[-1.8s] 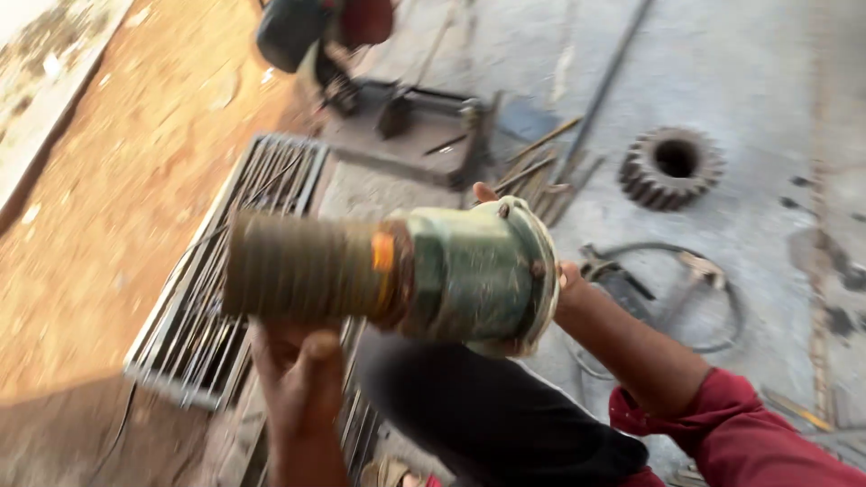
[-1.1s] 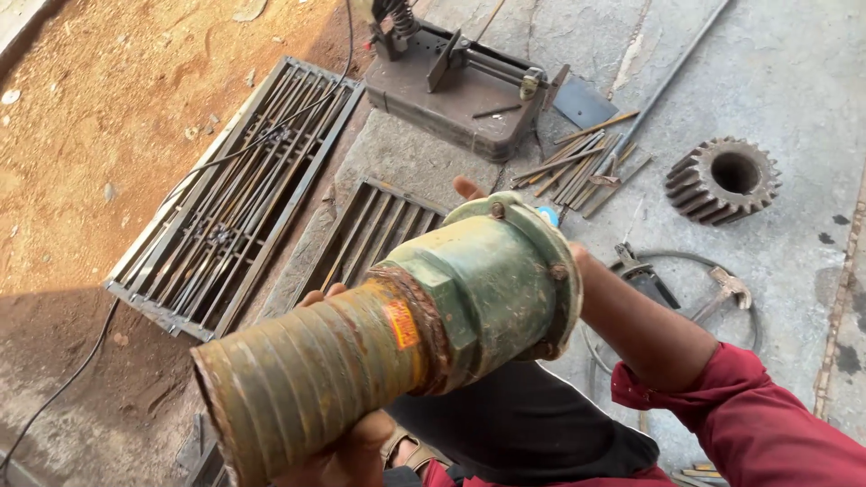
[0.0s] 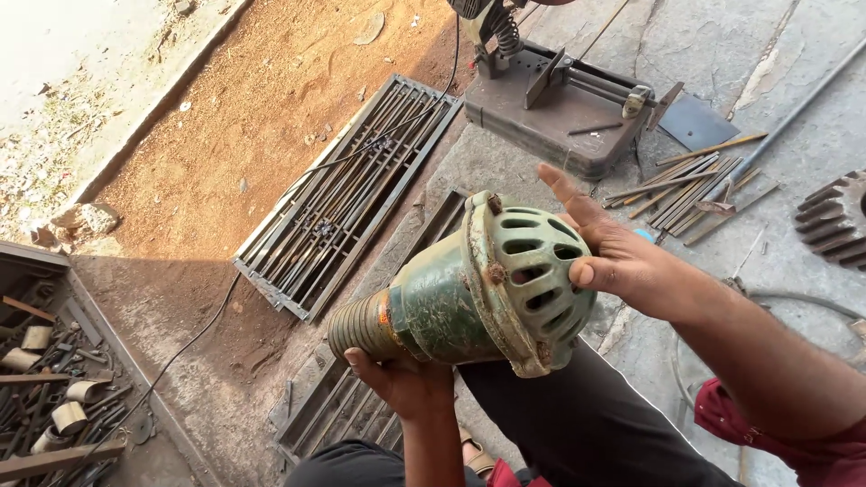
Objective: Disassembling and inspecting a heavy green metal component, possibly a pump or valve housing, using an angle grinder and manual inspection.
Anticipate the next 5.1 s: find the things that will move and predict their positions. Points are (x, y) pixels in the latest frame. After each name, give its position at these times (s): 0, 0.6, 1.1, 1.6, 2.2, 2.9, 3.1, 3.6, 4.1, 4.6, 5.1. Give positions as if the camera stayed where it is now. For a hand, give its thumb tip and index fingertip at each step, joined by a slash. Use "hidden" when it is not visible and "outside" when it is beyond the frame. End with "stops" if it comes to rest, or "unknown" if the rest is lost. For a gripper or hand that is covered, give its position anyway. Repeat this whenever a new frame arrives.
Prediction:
green metal foot valve with slotted strainer: (447, 300) (437, 297) (453, 323) (502, 327) (515, 350) (514, 359) (508, 370) (501, 373) (498, 375) (512, 370) (505, 384)
left hand: (348, 356)/(378, 305) (347, 352)/(379, 303) (308, 398)/(354, 315) unknown
right hand: (581, 270)/(550, 172) (556, 258)/(540, 172) (624, 313)/(580, 164) (672, 301)/(612, 179) (689, 323)/(627, 183) (701, 341)/(637, 190) (701, 355)/(637, 191) (700, 371)/(639, 200) (692, 383)/(645, 208) (679, 416)/(644, 229) (670, 444)/(639, 253)

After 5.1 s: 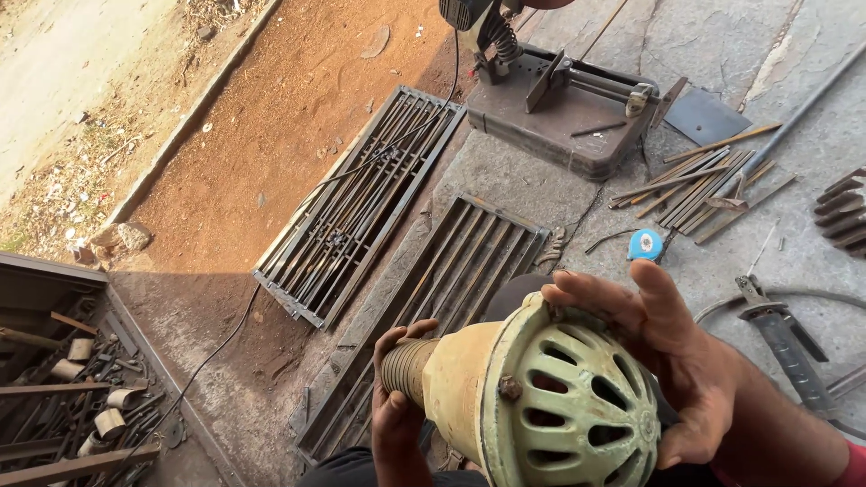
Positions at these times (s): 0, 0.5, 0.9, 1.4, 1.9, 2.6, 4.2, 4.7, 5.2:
green metal foot valve with slotted strainer: (503, 395) (470, 315) (454, 282) (459, 285) (461, 280) (399, 283) (343, 344) (343, 344) hidden
left hand: (396, 395)/(404, 327) (370, 362)/(398, 331) (388, 353)/(399, 347) (369, 371)/(386, 349) (369, 369)/(386, 352) (363, 329)/(362, 340) (277, 337)/(261, 324) outside outside
right hand: (669, 455)/(630, 259) (562, 311)/(582, 170) (532, 295)/(587, 179) (527, 251)/(585, 141) (522, 259)/(577, 162) (516, 321)/(514, 248) unknown

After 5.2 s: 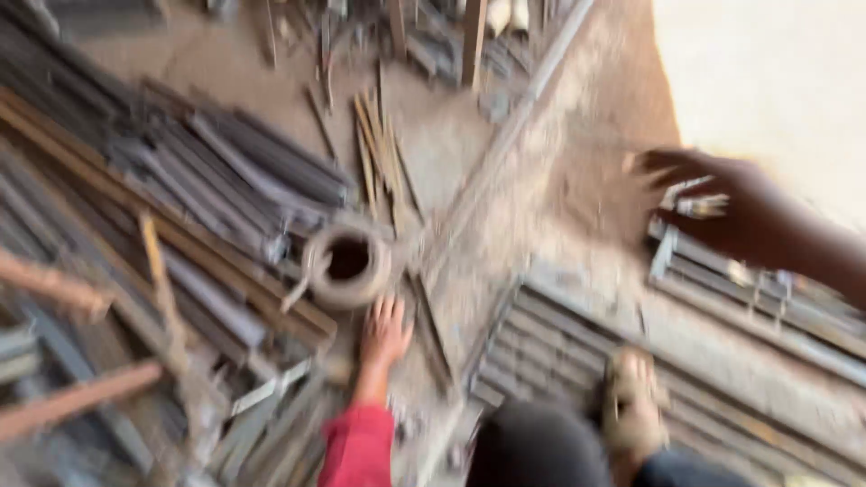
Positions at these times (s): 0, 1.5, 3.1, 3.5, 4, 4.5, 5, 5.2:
left hand: (411, 325)/(399, 297) (456, 432)/(442, 410) (325, 217)/(341, 199) (439, 479)/(453, 485) (568, 319)/(527, 244) outside outside outside
right hand: (665, 212)/(648, 157) outside unknown

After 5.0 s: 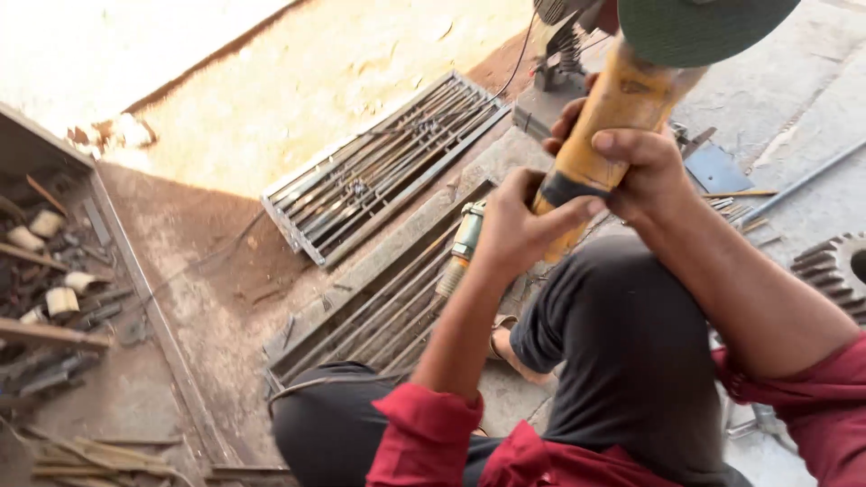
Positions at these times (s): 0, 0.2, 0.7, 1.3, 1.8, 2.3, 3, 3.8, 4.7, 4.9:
green metal foot valve with slotted strainer: (467, 241) (467, 241) (467, 241) (467, 241) (478, 197) (498, 199) (489, 209) stops
yellow angle grinder with green disc: (622, 115) (627, 83) (562, 170) (604, 198) (604, 222) (597, 214) (591, 220) (581, 211) stops
left hand: (594, 210)/(558, 188) (564, 219)/(554, 190) (541, 260)/(543, 258) (573, 267)/(566, 262) (482, 262)/(457, 243) (487, 270)/(464, 232) stops
right hand: (604, 137)/(592, 74) (607, 96)/(597, 49) (554, 177)/(539, 167) (599, 202)/(591, 197) (597, 211)/(598, 198) (588, 233)/(592, 211) (586, 239)/(588, 215) (578, 230)/(582, 209) stops

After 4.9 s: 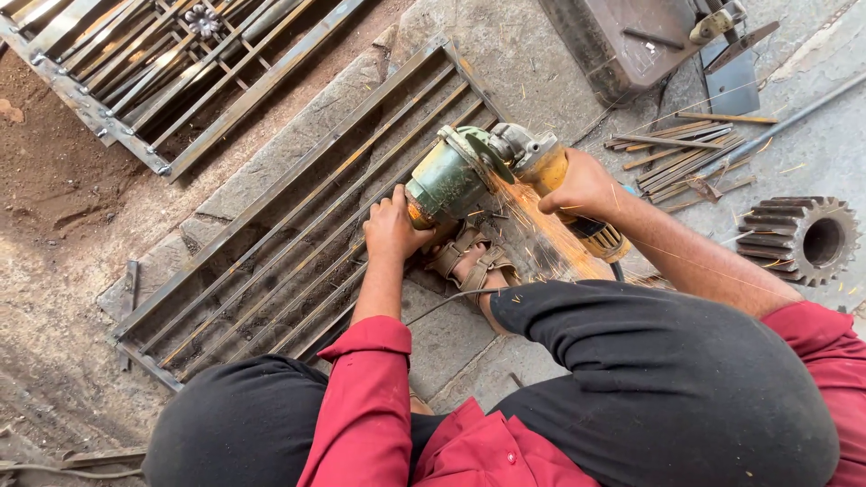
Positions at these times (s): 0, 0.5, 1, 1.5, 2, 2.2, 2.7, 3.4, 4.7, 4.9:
green metal foot valve with slotted strainer: (445, 181) (444, 182) (448, 184) (442, 177) (451, 181) (451, 181) (451, 184) (450, 198) (428, 197) (419, 191)
yellow angle grinder with green disc: (549, 176) (551, 178) (556, 186) (599, 208) (573, 194) (570, 193) (567, 199) (554, 221) (529, 200) (527, 199)
left hand: (431, 235)/(397, 185) (430, 236)/(397, 185) (433, 238)/(399, 188) (433, 232)/(393, 184) (432, 240)/(399, 187) (430, 237)/(402, 188) (429, 241)/(400, 191) (425, 244)/(411, 218) (415, 248)/(388, 201) (405, 247)/(379, 199)
right hand: (545, 206)/(552, 170) (546, 210)/(555, 177) (552, 213)/(559, 189) (581, 233)/(590, 201) (564, 223)/(571, 191) (560, 222)/(566, 190) (559, 227)/(565, 197) (540, 246)/(549, 224) (527, 234)/(537, 198) (521, 233)/(530, 192)

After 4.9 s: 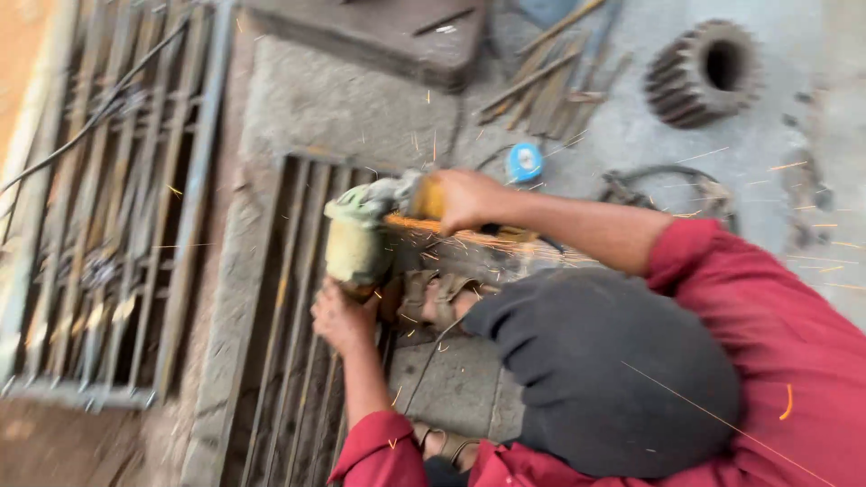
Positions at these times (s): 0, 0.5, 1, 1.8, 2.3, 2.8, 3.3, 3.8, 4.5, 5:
green metal foot valve with slotted strainer: (357, 243) (373, 228) (373, 228) (371, 234) (373, 235) (376, 229) (374, 222) (375, 236) (381, 230) (384, 226)
yellow angle grinder with green disc: (433, 199) (453, 187) (453, 190) (470, 188) (454, 186) (453, 182) (488, 163) (494, 192) (489, 194) (496, 200)
left hand: (379, 295)/(328, 276) (388, 283)/(335, 260) (386, 282)/(335, 261) (385, 282)/(334, 264) (387, 282)/(338, 262) (391, 285)/(339, 261) (390, 279)/(340, 261) (387, 281)/(333, 271) (391, 285)/(338, 263) (393, 284)/(339, 263)
right hand: (447, 232)/(434, 189) (464, 222)/(459, 182) (463, 224)/(457, 185) (480, 217)/(470, 181) (466, 217)/(454, 177) (468, 213)/(459, 178) (491, 199)/(485, 162) (500, 223)/(491, 190) (496, 226)/(488, 190) (503, 229)/(496, 188)

